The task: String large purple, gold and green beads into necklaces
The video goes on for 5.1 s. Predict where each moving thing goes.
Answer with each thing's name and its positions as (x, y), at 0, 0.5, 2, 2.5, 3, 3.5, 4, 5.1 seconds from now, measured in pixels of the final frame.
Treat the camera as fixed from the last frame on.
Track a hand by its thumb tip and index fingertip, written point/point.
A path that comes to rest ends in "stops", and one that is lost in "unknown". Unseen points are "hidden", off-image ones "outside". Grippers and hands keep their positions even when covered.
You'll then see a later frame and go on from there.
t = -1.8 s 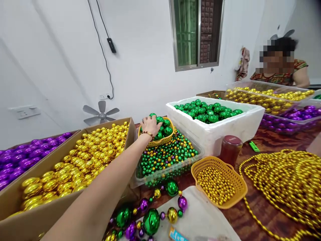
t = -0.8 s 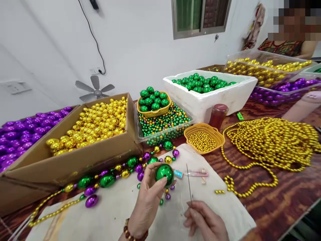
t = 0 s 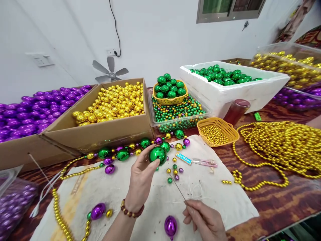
large green bead: (157, 156) (156, 153) (166, 165) (165, 164) (172, 169) (183, 183) (153, 210) (171, 203)
long threaded beading needle: (178, 189) (176, 186) (178, 185) (176, 186) (175, 182) (184, 177) (155, 193) (169, 190)
large purple bead: (171, 226) (171, 226) (171, 226) (171, 226) (171, 226) (172, 227) (137, 167) (134, 169)
left hand: (158, 160)/(154, 145) (153, 154)/(151, 140) (166, 172)/(160, 154) (164, 170)/(159, 153) (174, 174)/(168, 157) outside/(183, 221) (137, 171)/(140, 161) (157, 160)/(161, 157)
right hand: (190, 210)/(184, 207) (186, 203)/(180, 201) (183, 195)/(178, 198) (182, 195)/(176, 196) (180, 188)/(176, 187) (192, 194)/(191, 199) (165, 224)/(166, 237) (178, 220)/(179, 233)

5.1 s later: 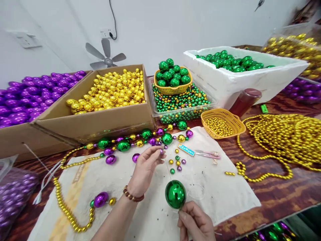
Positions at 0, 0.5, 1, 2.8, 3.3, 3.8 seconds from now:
large green bead: (176, 194) (169, 199) (160, 205) hidden hidden outside
long threaded beading needle: (172, 180) (165, 183) (158, 186) hidden hidden (167, 179)
small purple bead: (161, 152) (146, 161) (144, 165) hidden hidden (132, 224)
left hand: (160, 151)/(164, 148) (145, 159)/(151, 155) (143, 161)/(150, 159) (91, 144)/(92, 141) (78, 92)/(68, 97) (141, 163)/(140, 147)

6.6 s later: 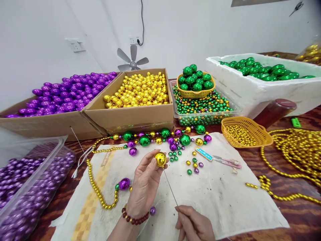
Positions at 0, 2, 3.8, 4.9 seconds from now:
long threaded beading needle: (171, 188) hidden hidden (175, 177)
large gold bead: (160, 159) (172, 180) hidden (182, 194)
small green bead: hidden hidden (165, 161) (177, 183)
left hand: (155, 159)/(158, 151) (172, 183)/(170, 170) (163, 161)/(167, 155) (161, 155)/(161, 148)

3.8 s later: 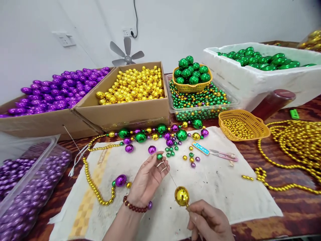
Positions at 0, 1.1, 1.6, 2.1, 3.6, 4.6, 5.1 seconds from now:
long threaded beading needle: hidden (170, 173) (166, 175) (162, 177) (179, 173) (184, 178) (184, 171)
large purple bead: (152, 150) (155, 149) (154, 154) (149, 153) (177, 165) (183, 170) (182, 163)
large gold bead: hidden (177, 189) (174, 191) (170, 194) (182, 184) (189, 190) (189, 186)
small green bead: (160, 157) (172, 178) (169, 181) (166, 184) (180, 175) (186, 181) (186, 175)
left hand: (158, 157)/(161, 151) (156, 151)/(156, 144) (153, 159)/(153, 147) (145, 153)/(147, 143) (175, 153)/(179, 148) (184, 147)/(189, 145) (175, 143)/(179, 140)

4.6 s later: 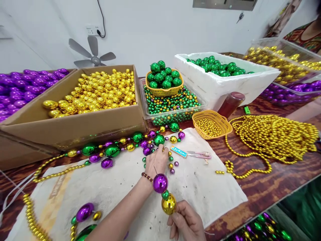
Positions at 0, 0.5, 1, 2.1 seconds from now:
long threaded beading needle: (164, 191) (163, 184) (152, 189) (155, 188)
large purple bead: (160, 183) (160, 175) (147, 182) (151, 179)
large gold bead: (169, 204) (168, 199) (160, 204) (163, 203)
small green bead: (165, 194) (165, 188) (154, 193) (158, 191)
small gold bead: hidden (151, 156) (136, 163) (142, 163)
left hand: (162, 155)/(168, 151) (149, 155)/(154, 151) (134, 163)/(137, 159) (140, 164)/(142, 156)
right hand: (175, 211)/(172, 219) (175, 210)/(173, 220) (167, 212)/(167, 223) (169, 211)/(170, 222)

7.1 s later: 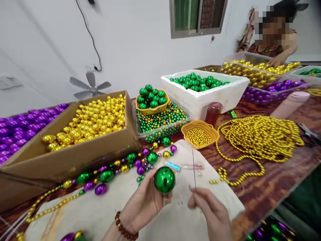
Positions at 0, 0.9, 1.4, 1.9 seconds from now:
long threaded beading needle: (194, 171) (177, 165) (165, 223) (156, 235)
large green bead: (165, 180) (167, 209) (139, 198) (132, 195)
left hand: (157, 168)/(167, 169) (167, 223)/(164, 201) (135, 204)/(134, 187) (123, 198)/(127, 184)
right hand: (197, 190)/(192, 189) (173, 186)/(171, 185) outside outside

